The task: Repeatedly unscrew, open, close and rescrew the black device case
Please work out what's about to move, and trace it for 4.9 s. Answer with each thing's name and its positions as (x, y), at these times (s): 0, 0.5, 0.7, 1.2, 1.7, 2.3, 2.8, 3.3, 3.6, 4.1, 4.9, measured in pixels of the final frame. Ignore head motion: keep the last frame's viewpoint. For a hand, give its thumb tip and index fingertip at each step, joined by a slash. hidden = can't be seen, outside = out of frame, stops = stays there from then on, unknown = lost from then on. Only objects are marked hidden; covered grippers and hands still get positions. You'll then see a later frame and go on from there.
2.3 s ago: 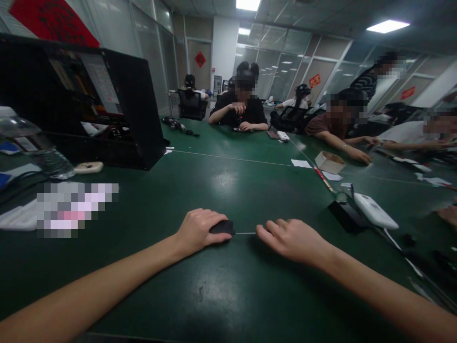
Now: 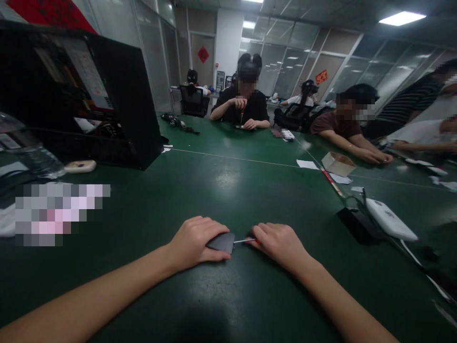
orange and black screwdriver: (251, 239) (249, 237) (247, 246) (255, 239) (245, 240) (240, 236) (241, 229) (234, 227) (234, 227) (234, 227) (236, 230)
black device cover: (221, 241) (220, 241) (219, 240) (218, 241) (214, 236) (213, 233) (208, 211) (205, 206) (203, 202) (205, 202) (206, 205)
black device base with green circuit board: (223, 250) (223, 249) (221, 248) (221, 249) (218, 251) (218, 248) (212, 238) stops
left hand: (232, 258)/(228, 233) (231, 255)/(228, 234) (230, 255)/(226, 233) (229, 255)/(226, 234) (213, 252)/(221, 229) (211, 246)/(216, 228) (209, 211)/(211, 215) (204, 198)/(206, 202) (201, 196)/(206, 198) (202, 197)/(208, 198) (205, 199)/(209, 201)
right hand: (247, 239)/(256, 238) (247, 229)/(251, 234) (239, 237)/(245, 242) (249, 232)/(258, 235) (245, 239)/(244, 232) (239, 240)/(237, 237) (243, 233)/(239, 229) (242, 232)/(237, 226) (241, 232)/(236, 226) (242, 232)/(236, 227) (242, 225)/(240, 219)

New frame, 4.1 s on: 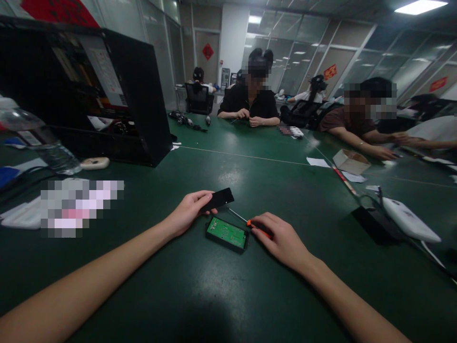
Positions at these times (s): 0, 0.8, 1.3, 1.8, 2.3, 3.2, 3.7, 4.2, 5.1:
orange and black screwdriver: (251, 224) (252, 225) hidden hidden hidden (255, 233) stops
black device cover: (217, 199) (219, 202) (224, 202) (225, 206) (225, 207) (219, 202) (229, 212) (237, 237) (350, 265)
black device base with green circuit board: (226, 234) (226, 234) (226, 234) (226, 234) (226, 234) (243, 247) (418, 274) outside (431, 298)
left hand: (216, 194)/(220, 195) (219, 196)/(221, 199) (220, 202)/(224, 200) (220, 204)/(225, 201) (220, 206)/(225, 204) (215, 203)/(216, 197) (222, 207)/(225, 202) (234, 237)/(236, 239) (232, 230)/(234, 234)
right hand: (255, 229)/(249, 224) (256, 223)/(254, 217) (230, 208)/(226, 199) (235, 209)/(229, 198) (235, 210)/(229, 200) (248, 258)/(243, 226) (406, 274)/(413, 264) (251, 240)/(237, 229) unknown

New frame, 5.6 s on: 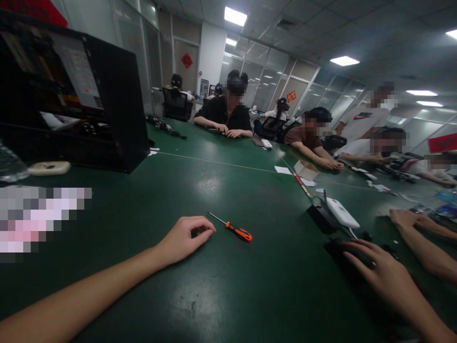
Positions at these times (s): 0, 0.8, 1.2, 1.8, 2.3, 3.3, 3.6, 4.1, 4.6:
orange and black screwdriver: (233, 229) (233, 229) (233, 229) (233, 229) (233, 229) (233, 229) (233, 229) (233, 229) (245, 206)
black device base with green circuit board: (348, 267) (346, 264) (346, 263) (339, 261) (342, 261) (350, 262) stops
closed black device case: (323, 219) (323, 219) (323, 219) (323, 219) (323, 219) (321, 219) (304, 217) (209, 239) (213, 243)
left hand: (212, 231)/(214, 235) (213, 233)/(216, 237) (214, 233)/(216, 238) (214, 236)/(215, 241) (214, 237)/(216, 243) (215, 237)/(216, 244) (214, 235)/(217, 240) (213, 237)/(221, 227) (216, 249)/(223, 234)
right hand: (349, 252)/(346, 247) (344, 253)/(331, 238) (342, 254)/(336, 240) (333, 253)/(332, 244) (320, 245)/(331, 246) (325, 221)/(333, 225) (312, 219)/(315, 221) (221, 249)/(223, 247) (243, 210)/(244, 207)

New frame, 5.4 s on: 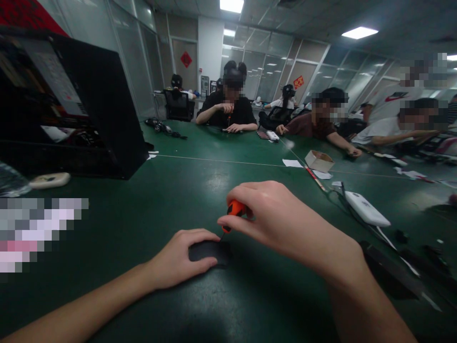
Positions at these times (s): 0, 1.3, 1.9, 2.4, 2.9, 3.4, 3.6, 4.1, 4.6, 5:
orange and black screwdriver: (231, 214) (230, 222) (232, 223) (229, 225) (217, 229) (210, 230) stops
right hand: (220, 221)/(234, 218) (230, 222)/(230, 224) (230, 226)/(222, 226) (235, 223)/(213, 213) (221, 227)/(194, 208) (215, 230)/(185, 214) (215, 231)/(184, 215) (214, 232)/(183, 218) (211, 231)/(185, 220) (215, 229)/(186, 219)

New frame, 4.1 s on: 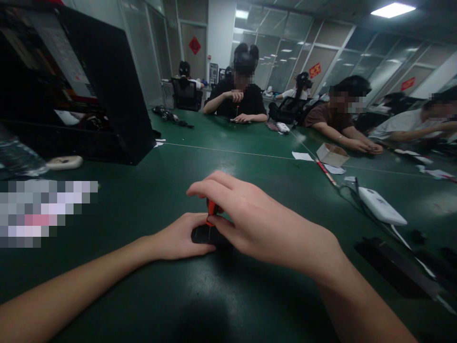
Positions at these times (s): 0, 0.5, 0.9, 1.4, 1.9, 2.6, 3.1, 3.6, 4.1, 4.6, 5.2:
orange and black screwdriver: (211, 212) (211, 213) (213, 211) (211, 211) (211, 221) hidden hidden (206, 214) (206, 216) (217, 231) (279, 241)
closed black device case: (210, 235) (211, 235) (211, 235) (211, 236) (211, 235) (196, 238) (188, 238) (191, 230) (190, 234) (194, 237) (218, 239)
left hand: (214, 247)/(220, 233) (214, 247)/(220, 233) (214, 248)/(221, 233) (214, 247)/(220, 233) (215, 247)/(219, 233) (215, 238)/(225, 230) (210, 233)/(217, 229) (211, 231)/(201, 236) (207, 231)/(209, 236) (213, 236)/(216, 236) (225, 247)/(225, 231)
right hand: (219, 215)/(188, 199) (216, 214)/(190, 201) (220, 212)/(192, 200) (203, 217)/(196, 210) (211, 214)/(196, 211) (186, 223)/(170, 213) (186, 226)/(180, 213) (210, 215)/(190, 204) (207, 223)/(191, 211) (223, 233)/(222, 240) (286, 244)/(279, 250)

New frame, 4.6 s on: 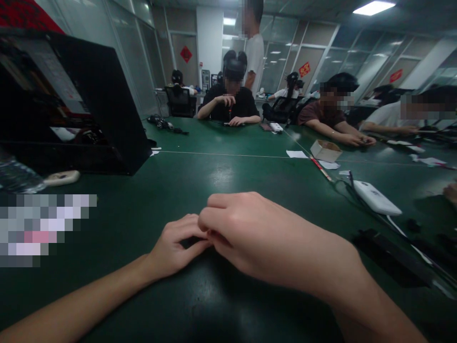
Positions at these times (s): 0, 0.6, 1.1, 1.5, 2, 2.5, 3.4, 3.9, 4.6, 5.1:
orange and black screwdriver: (209, 233) (273, 239) (272, 241) (271, 241) (254, 237) (253, 230) (237, 239) hidden hidden hidden
closed black device case: (191, 242) (216, 243) (215, 242) (216, 241) (216, 242) (216, 244) (215, 240) stops
left hand: (209, 239)/(212, 239) (223, 250)/(222, 233) (223, 251)/(221, 234) (223, 252)/(222, 235) (223, 252)/(223, 235) (221, 255)/(224, 235) (220, 254)/(222, 232) stops
right hand: (216, 235)/(215, 242) (279, 242)/(274, 249) (276, 246)/(267, 252) (278, 244)/(268, 251) (248, 249)/(253, 243) (246, 238)/(256, 232) (237, 244)/(231, 237) (235, 237)/(227, 231) (231, 236)/(222, 233) (233, 234)/(224, 230)

